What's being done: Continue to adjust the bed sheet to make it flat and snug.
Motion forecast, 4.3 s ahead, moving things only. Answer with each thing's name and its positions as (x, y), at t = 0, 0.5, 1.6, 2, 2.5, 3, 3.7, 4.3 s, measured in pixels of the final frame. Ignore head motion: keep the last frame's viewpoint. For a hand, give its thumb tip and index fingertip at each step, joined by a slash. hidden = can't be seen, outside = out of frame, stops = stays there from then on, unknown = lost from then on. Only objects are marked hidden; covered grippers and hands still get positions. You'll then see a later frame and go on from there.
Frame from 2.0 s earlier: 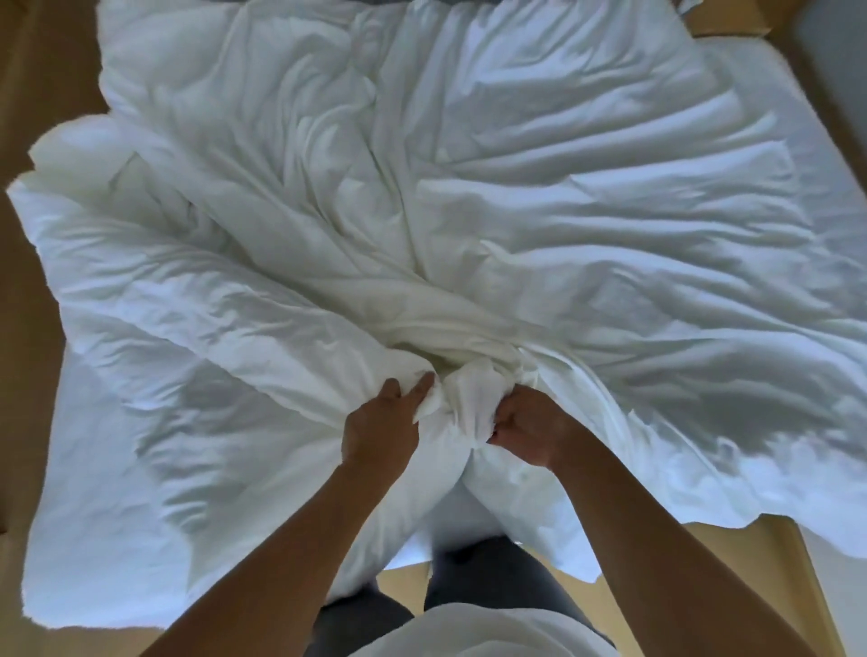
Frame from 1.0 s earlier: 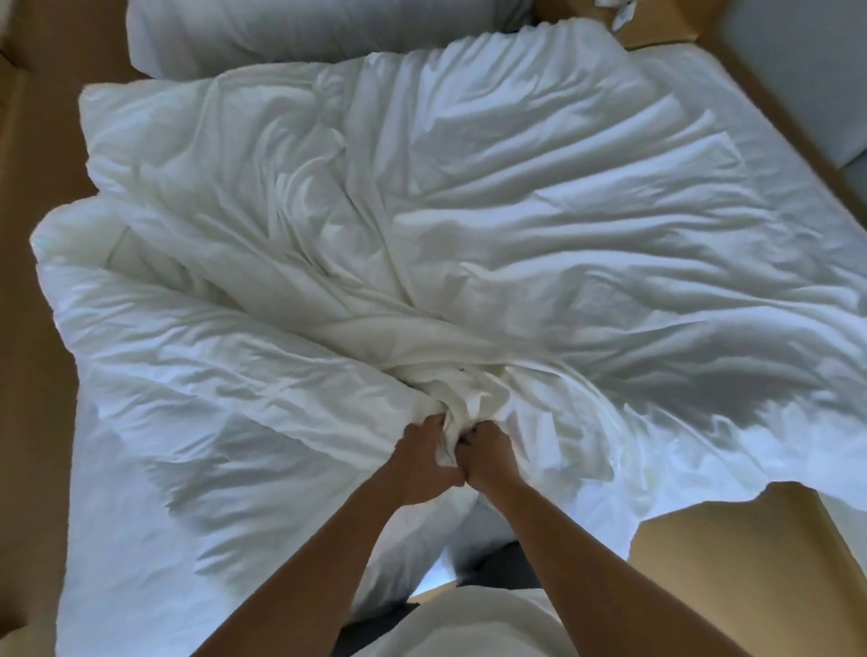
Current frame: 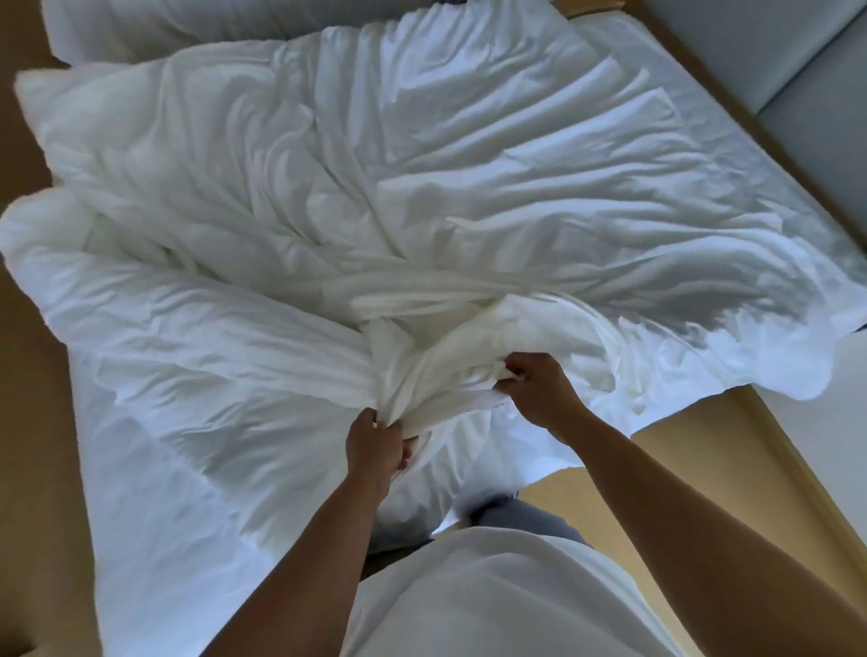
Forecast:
white duvet with cover: (413, 251) (384, 272) (371, 296) (377, 294) (364, 293) (358, 288) (438, 291) (469, 250)
left hand: (393, 424)/(393, 425) (367, 461)/(352, 466) (265, 459)/(290, 445) (199, 460)/(213, 435) (79, 382)/(95, 360) (215, 441)/(185, 402) (380, 384)/(387, 379) (370, 315)/(373, 318)
right hand: (503, 388)/(516, 391) (483, 403)/(487, 408) (457, 483)/(451, 480) (471, 471)/(464, 472) (478, 474)/(463, 477) (441, 460)/(437, 462) (456, 444)/(478, 420) (507, 309)/(512, 327)

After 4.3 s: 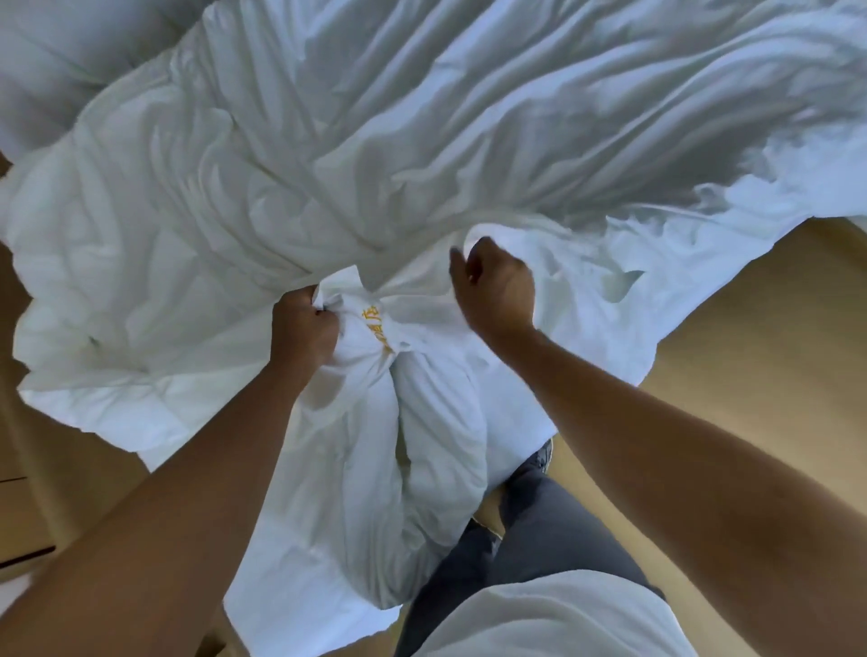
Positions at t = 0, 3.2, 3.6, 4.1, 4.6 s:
white duvet with cover: (393, 210) (351, 178) (346, 151) stops
left hand: (321, 319)/(324, 321) (391, 405)/(405, 437) (398, 288)/(411, 263) (374, 281)/(346, 324) (391, 276)/(399, 263)
right hand: (459, 258)/(473, 276) (443, 275)/(464, 276) (444, 281)/(458, 255) (427, 262)/(454, 267) (432, 240)/(452, 224)

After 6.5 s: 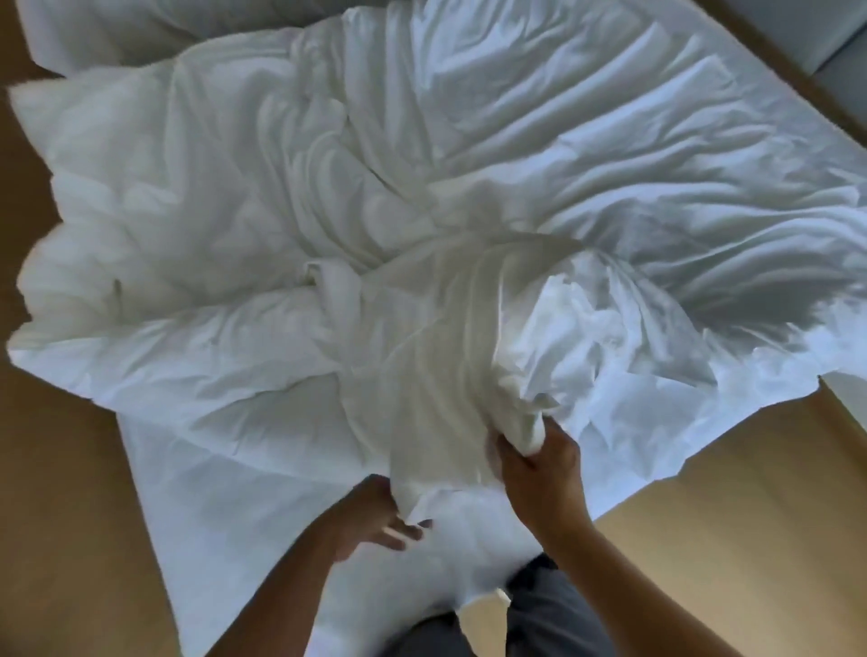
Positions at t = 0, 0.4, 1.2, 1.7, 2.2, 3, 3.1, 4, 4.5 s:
white duvet with cover: (433, 237) (430, 281) (370, 442) (252, 360) (269, 324) (197, 198) (179, 177) outside outside
left hand: (427, 494)/(436, 500) (425, 455)/(428, 442) outside (79, 615)/(107, 596) (54, 372)/(63, 371) (44, 148)/(64, 160) (10, 125)/(37, 133) outside outside
right hand: (499, 436)/(506, 439) (527, 620)/(531, 608) outside outside (116, 652)/outside (7, 329)/(35, 320) (11, 313)/(42, 307) outside outside

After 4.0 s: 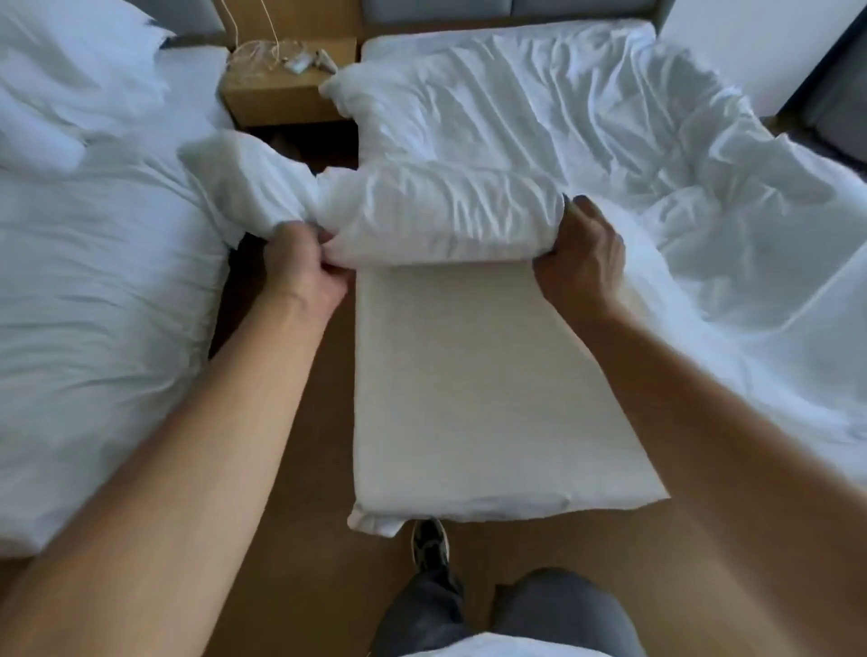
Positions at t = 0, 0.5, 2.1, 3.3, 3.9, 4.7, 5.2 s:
white duvet with cover: (623, 203) (608, 220) outside (546, 190) (555, 178) (657, 153) (654, 138)
left hand: (321, 240)/(322, 212) (321, 315)/(327, 339) outside (470, 374)/(403, 315) (433, 283)/(417, 250) (673, 232)/(675, 234) unknown
right hand: (548, 256)/(550, 240) (540, 375)/(525, 369) outside (477, 293)/(489, 288) (603, 316)/(607, 349) (724, 205)/(708, 218) unknown

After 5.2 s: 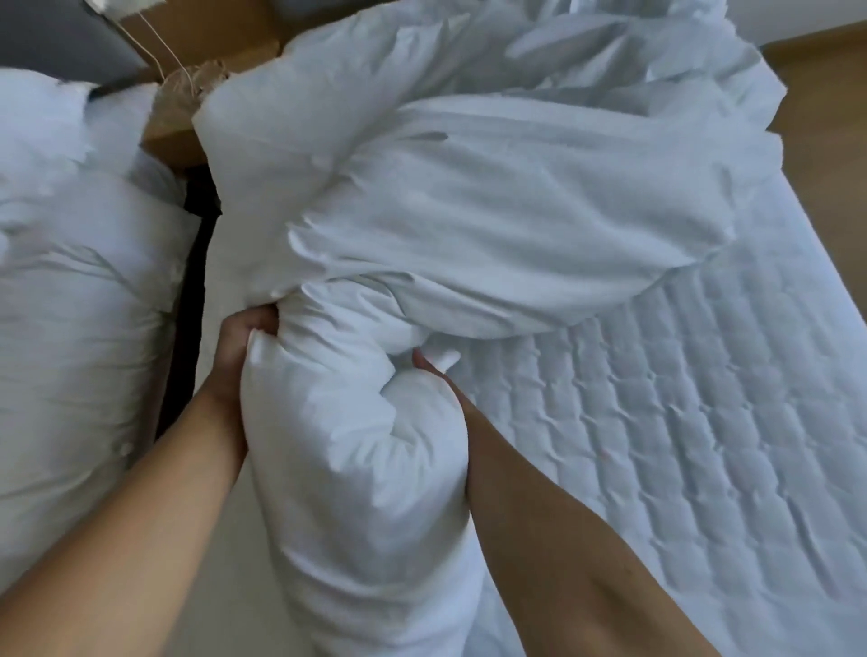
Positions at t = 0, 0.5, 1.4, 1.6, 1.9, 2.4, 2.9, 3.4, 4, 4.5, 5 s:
white duvet with cover: (419, 266) (380, 261) (522, 358) (619, 346) (719, 390) outside outside outside outside (743, 286) (768, 266)

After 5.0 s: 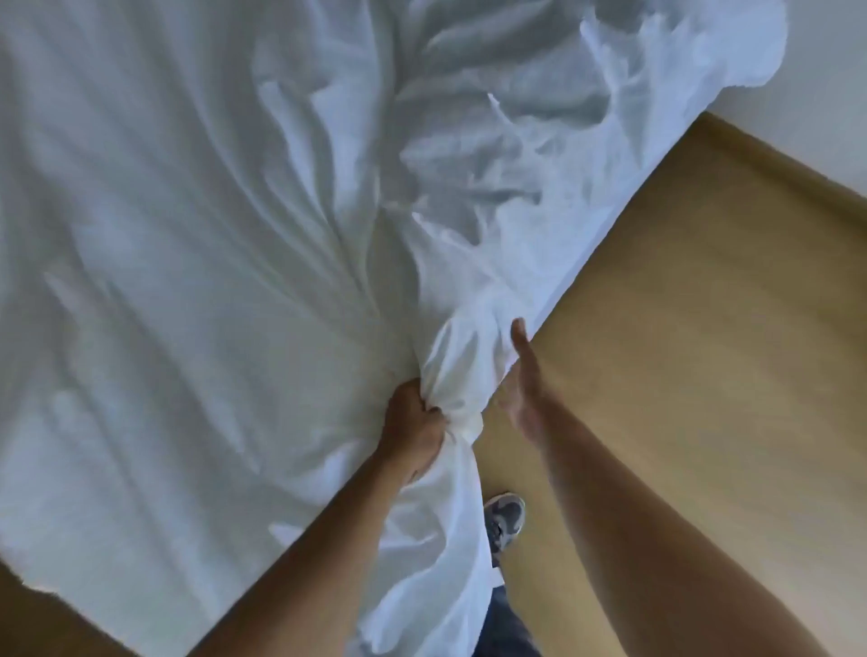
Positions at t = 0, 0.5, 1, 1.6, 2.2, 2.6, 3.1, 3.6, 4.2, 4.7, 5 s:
white duvet with cover: (271, 244) (310, 103) (413, 33) outside outside outside outside (445, 109) (423, 201) (423, 262) (328, 341)
left hand: (434, 414)/(447, 403) (550, 347)/(472, 345) (562, 163)/(506, 134) (643, 62)/(612, 49) outside outside (664, 5)/(606, 19) (614, 160)/(537, 168) (560, 301)/(556, 271) (460, 396)/(443, 386) (369, 480)/(309, 465)
right hand: (512, 317)/(492, 340) (545, 274)/(552, 275) (600, 60)/outside outside outside outside outside (693, 53)/(657, 53) (623, 213)/(587, 226) (507, 379)/(467, 359) (348, 456)/(347, 382)

